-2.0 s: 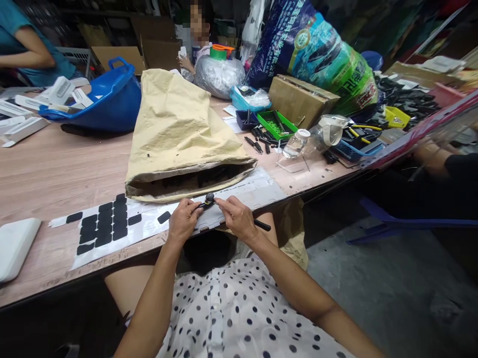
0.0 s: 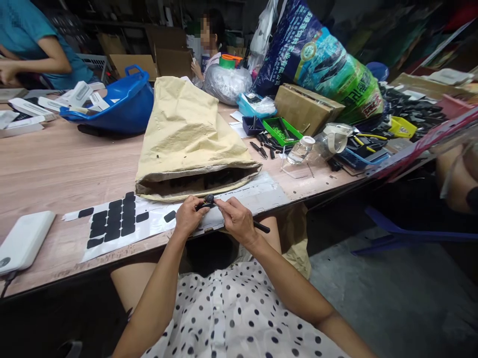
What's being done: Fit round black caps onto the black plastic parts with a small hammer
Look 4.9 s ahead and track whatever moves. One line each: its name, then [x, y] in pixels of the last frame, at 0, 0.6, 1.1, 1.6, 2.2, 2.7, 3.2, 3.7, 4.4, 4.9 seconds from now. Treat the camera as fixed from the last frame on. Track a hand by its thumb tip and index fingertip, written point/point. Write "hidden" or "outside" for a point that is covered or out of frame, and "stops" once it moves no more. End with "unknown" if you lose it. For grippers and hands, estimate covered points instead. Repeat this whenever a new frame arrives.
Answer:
small black-handled hammer: [236, 215] [244, 207] [252, 195] [252, 195] [252, 195] [251, 195] [252, 195] [252, 194] [238, 214] [246, 210]
long black plastic part: [204, 205] [209, 204] [209, 201] [222, 251] hidden hidden hidden hidden hidden hidden
long black plastic part: hidden hidden hidden hidden hidden [172, 189] [212, 207] stops
left hand: [205, 207]/[207, 203] [205, 208]/[208, 203] [203, 203]/[206, 203] [219, 247]/[219, 251] [177, 188]/[180, 191] [175, 192]/[172, 192] [207, 213]/[208, 209] stops
right hand: [221, 207]/[211, 200] [229, 200]/[220, 193] [237, 191]/[231, 188] [236, 192]/[232, 188] [235, 191]/[231, 188] [235, 191]/[230, 188] [234, 191]/[231, 187] [234, 189]/[233, 188] [223, 211]/[210, 206] [230, 203]/[221, 198]

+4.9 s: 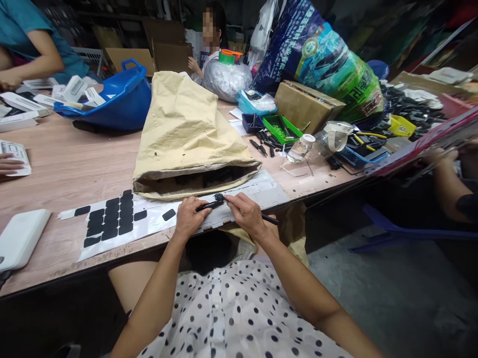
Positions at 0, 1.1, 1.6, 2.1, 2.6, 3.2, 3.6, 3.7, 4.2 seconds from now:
small black-handled hammer: [245, 209] [250, 194] [249, 194] [248, 193] [249, 193] [235, 212] [239, 212] [240, 211] [247, 192]
long black plastic part: [209, 205] [214, 249] hidden hidden hidden hidden hidden hidden hidden
left hand: [207, 208]/[209, 204] [216, 247]/[214, 254] [196, 194]/[198, 199] [178, 181]/[179, 182] [204, 206]/[204, 202] stops
right hand: [229, 202]/[220, 196] [232, 192]/[228, 188] [232, 192]/[228, 188] [231, 192]/[227, 188] [232, 191]/[228, 188] [217, 206]/[207, 199] [223, 205]/[212, 197] [224, 204]/[214, 197] [231, 191]/[225, 188]

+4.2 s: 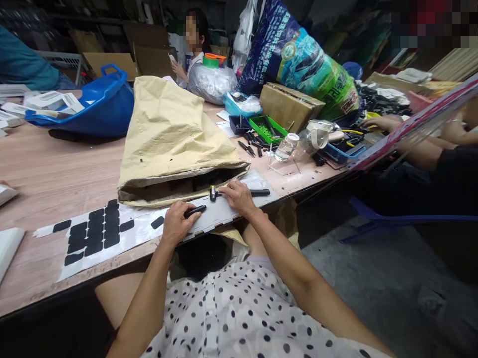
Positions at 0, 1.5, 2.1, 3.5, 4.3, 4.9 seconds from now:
small black-handled hammer: [239, 193] [239, 193] [240, 193] [223, 211] [230, 210] [224, 213]
left hand: [197, 211]/[196, 209] [176, 189]/[173, 190] [192, 211]/[190, 208] stops
right hand: [222, 193]/[216, 191] [221, 194]/[217, 191] [223, 193]/[219, 191] [204, 207]/[194, 200] [211, 204]/[202, 198] [205, 209]/[196, 203]

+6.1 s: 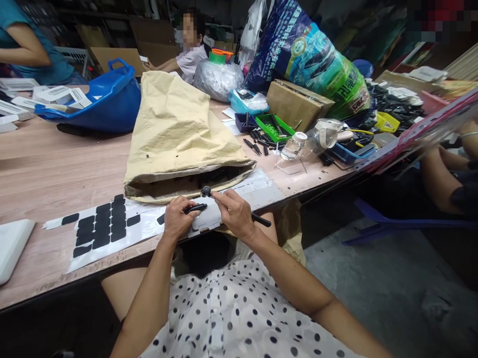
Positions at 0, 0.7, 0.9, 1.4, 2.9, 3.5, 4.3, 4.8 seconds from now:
small black-handled hammer: [235, 207] [241, 209] [240, 211] [243, 210] [244, 197] [246, 197] [231, 210] [234, 210]
long black plastic part: hidden hidden hidden hidden [209, 177] [199, 205] stops
left hand: [196, 210]/[197, 207] [194, 207]/[198, 204] [194, 207]/[196, 204] [196, 208]/[197, 204] [211, 177]/[210, 174] [192, 207]/[194, 206] [197, 209]/[198, 206] [197, 209]/[199, 206]
right hand: [218, 200]/[207, 192] [224, 200]/[215, 193] [224, 202]/[216, 196] [227, 199]/[219, 192] [227, 194]/[222, 188] [228, 194]/[223, 189] [212, 204]/[202, 197] [216, 204]/[206, 198]

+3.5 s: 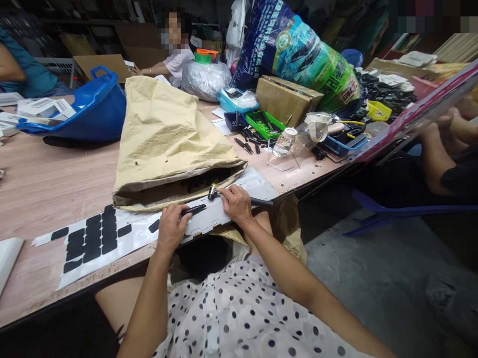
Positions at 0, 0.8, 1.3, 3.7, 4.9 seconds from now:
small black-handled hammer: [240, 198] [225, 212] [228, 213] [242, 196] [223, 213]
right hand: [222, 196]/[217, 191] [205, 208]/[195, 202] [209, 207]/[199, 202] [223, 196]/[219, 193] [203, 209]/[193, 204]

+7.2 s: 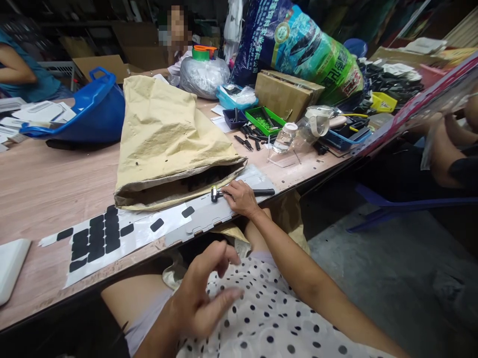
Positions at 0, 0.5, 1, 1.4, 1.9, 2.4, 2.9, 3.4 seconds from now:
small black-handled hammer: [242, 193] [243, 194] [245, 193] [244, 194] [243, 194] [240, 199] [224, 211] [228, 212]
long black plastic part: hidden hidden hidden hidden [181, 201] [191, 212] stops
left hand: [231, 283]/[226, 242] outside/[326, 357] [245, 257]/[249, 239] [182, 184]/[183, 183] [182, 202]/[181, 200] [191, 214]/[191, 210] stops
right hand: [224, 194]/[219, 192] [224, 195]/[220, 193] [226, 195]/[222, 192] [225, 196]/[221, 194] [224, 197]/[220, 194] [221, 196]/[216, 195] [205, 208]/[193, 202] [209, 208]/[199, 204]

